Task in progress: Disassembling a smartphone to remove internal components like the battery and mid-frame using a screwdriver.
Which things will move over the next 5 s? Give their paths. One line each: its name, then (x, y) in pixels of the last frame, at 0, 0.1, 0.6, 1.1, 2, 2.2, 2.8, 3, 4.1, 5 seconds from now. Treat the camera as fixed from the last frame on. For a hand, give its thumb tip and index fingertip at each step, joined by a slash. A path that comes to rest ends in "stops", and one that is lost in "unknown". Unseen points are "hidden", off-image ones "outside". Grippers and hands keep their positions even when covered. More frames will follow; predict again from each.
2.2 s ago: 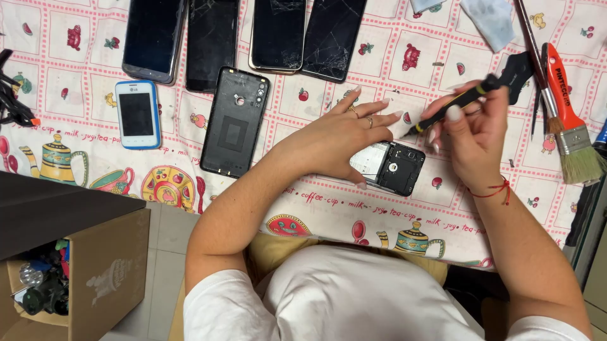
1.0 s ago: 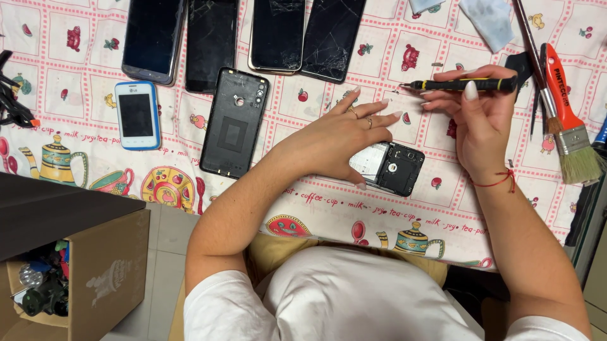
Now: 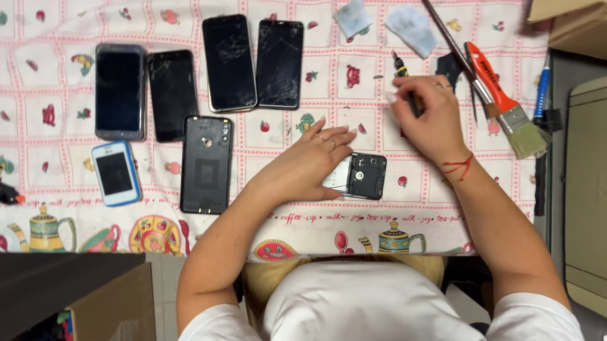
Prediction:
opened black smartphone: (347, 175) (347, 175) (357, 173) (359, 171) (359, 184) stops
flat black pry tool: (449, 68) (449, 68) (449, 68) (437, 83) (393, 116) (391, 117) (384, 138) (387, 141) (385, 167) (375, 134)
white-labelled phone battery: (338, 175) (338, 175) (348, 175) (346, 173) (350, 179) (350, 176) (352, 172) (352, 171) (360, 172) (360, 173)
long thin brown paintbrush: (458, 52) (458, 52) (454, 53) (482, 58) stops
left hand: (340, 201)/(348, 154) (340, 202)/(348, 155) (359, 200)/(356, 155) (336, 206)/(334, 152) (317, 193)/(345, 153) (317, 191)/(343, 148) (319, 180)/(348, 124) (306, 168)/(323, 136) (327, 145)/(330, 141) (339, 161)/(344, 140)
right hand: (393, 98)/(399, 97) (394, 98)/(400, 99) (476, 73)/(483, 72) (428, 97)/(455, 93) (400, 123)/(407, 122) (399, 124)/(407, 122) (391, 134)/(391, 132) (390, 133)/(392, 135) (387, 160)/(381, 166) (378, 139)/(379, 130)

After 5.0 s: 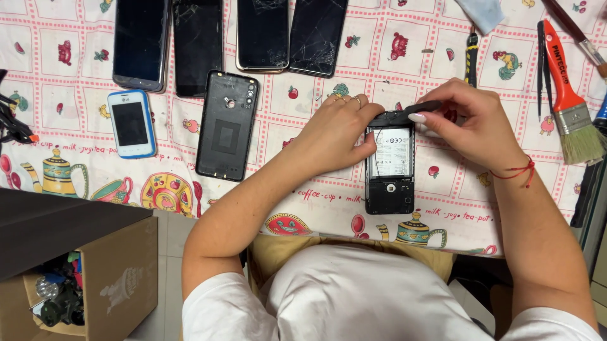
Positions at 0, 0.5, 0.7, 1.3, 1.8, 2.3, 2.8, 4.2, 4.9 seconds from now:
flat black pry tool: (422, 109) (417, 111) (418, 109) (409, 129) (418, 101) (419, 98) (422, 103) (404, 114) (403, 126)
left hand: (371, 137)/(380, 113) (374, 165)/(388, 114) (369, 179)/(388, 112) (372, 190)/(387, 110) stops
right hand: (421, 116)/(423, 106) (421, 114)/(424, 105) (422, 114)/(427, 105) (419, 134)/(422, 135) (419, 103)/(435, 104) (420, 98)/(428, 98) (426, 106)/(432, 103) (406, 116)/(426, 120) (417, 129)/(409, 124)

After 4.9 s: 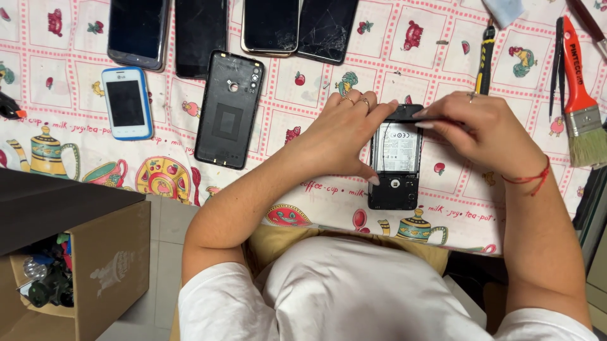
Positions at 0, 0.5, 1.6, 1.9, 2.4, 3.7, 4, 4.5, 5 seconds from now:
flat black pry tool: (414, 120) (423, 97) (430, 89) stops
left hand: (374, 182)/(395, 102) (374, 190)/(395, 101) (373, 187)/(392, 104) (386, 142)/(392, 99) (373, 134)/(384, 114) (383, 140)/(375, 140) (380, 135)/(375, 136) (378, 127)/(375, 129) (388, 150)/(367, 154)
right hand: (428, 124)/(419, 118) (425, 96)/(434, 102) (429, 86)/(433, 91) (435, 85)/(439, 87) (437, 83)/(445, 85) (437, 87)/(440, 88) stops

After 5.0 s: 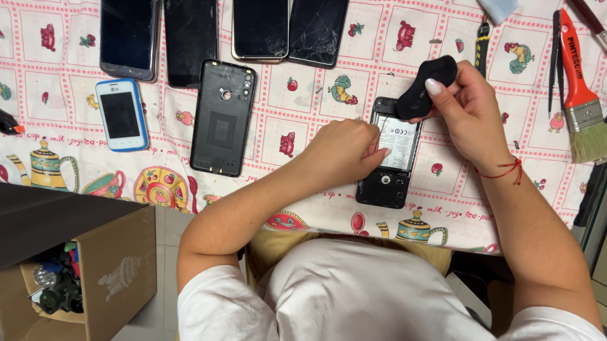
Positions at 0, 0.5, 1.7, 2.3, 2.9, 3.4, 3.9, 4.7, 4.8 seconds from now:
flat black pry tool: (426, 87) (426, 87) (431, 97) (429, 112) (424, 112) (432, 91) (435, 89) stops
left hand: (384, 152)/(363, 156) (375, 147)/(360, 148) (377, 121)/(380, 114) (392, 128)/(392, 98) (357, 208)/(398, 102) (360, 205)/(394, 100) (361, 206)/(393, 101) (358, 205)/(403, 115) (358, 205)/(403, 115)
right hand: (430, 85)/(433, 87) (430, 83)/(433, 84) (434, 99)/(453, 103) (429, 123)/(431, 117) (430, 123)/(440, 125) (432, 94)/(438, 93) (435, 87)/(437, 86) (435, 90)/(437, 85) (437, 89)/(442, 87)

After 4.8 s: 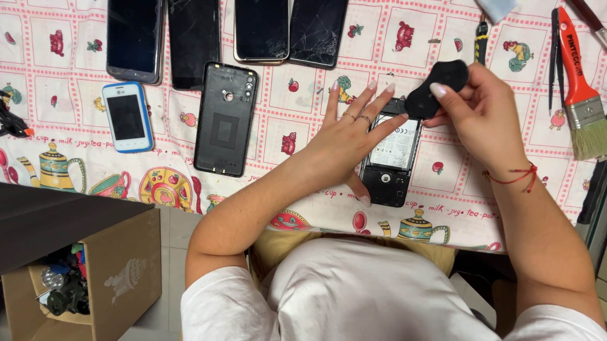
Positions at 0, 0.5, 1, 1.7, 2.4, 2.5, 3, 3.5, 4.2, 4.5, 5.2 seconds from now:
opened black smartphone: (391, 152) (393, 146) (400, 141) stops
flat black pry tool: (436, 89) (439, 104) (430, 108) (442, 97) (431, 118) (424, 124) (440, 101) (435, 100) stops
white-labelled phone battery: (395, 143) (394, 137) (399, 132) stops
left hand: (359, 204)/(403, 114) (378, 206)/(385, 99) (395, 201)/(383, 99) (396, 201)/(380, 97) stops
right hand: (436, 88)/(440, 86) (434, 104)/(445, 80) (427, 118)/(434, 90) (441, 98)/(445, 75) (423, 127)/(436, 97) (420, 131)/(429, 110) (433, 105)/(441, 80) (430, 100)/(431, 78) (424, 97)/(432, 81) stops

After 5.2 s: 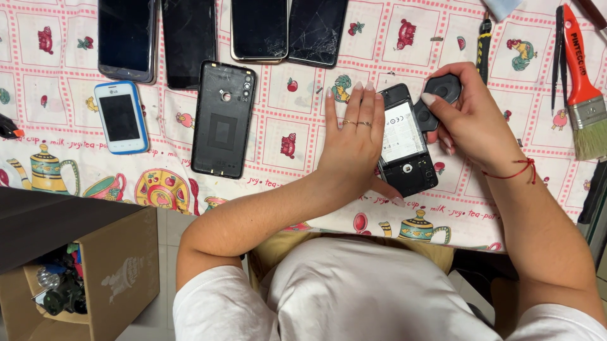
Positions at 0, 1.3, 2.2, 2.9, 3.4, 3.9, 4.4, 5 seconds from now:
white-labelled phone battery: (400, 132) (402, 133) (399, 135) (401, 134) (405, 135) (411, 137) stops
left hand: (399, 201)/(378, 94) (398, 190)/(383, 92) (389, 173)/(394, 83) (383, 185)/(391, 86) (383, 184)/(391, 85) (383, 183)/(400, 85) (389, 174)/(394, 110) (390, 156)/(379, 109)
right hand: (426, 96)/(435, 81) (422, 101)/(427, 122) (396, 127)/(416, 136) (398, 126)/(421, 131) (405, 130)/(416, 131) (413, 134)/(435, 132) (412, 136)/(428, 132) (414, 141)/(419, 133)

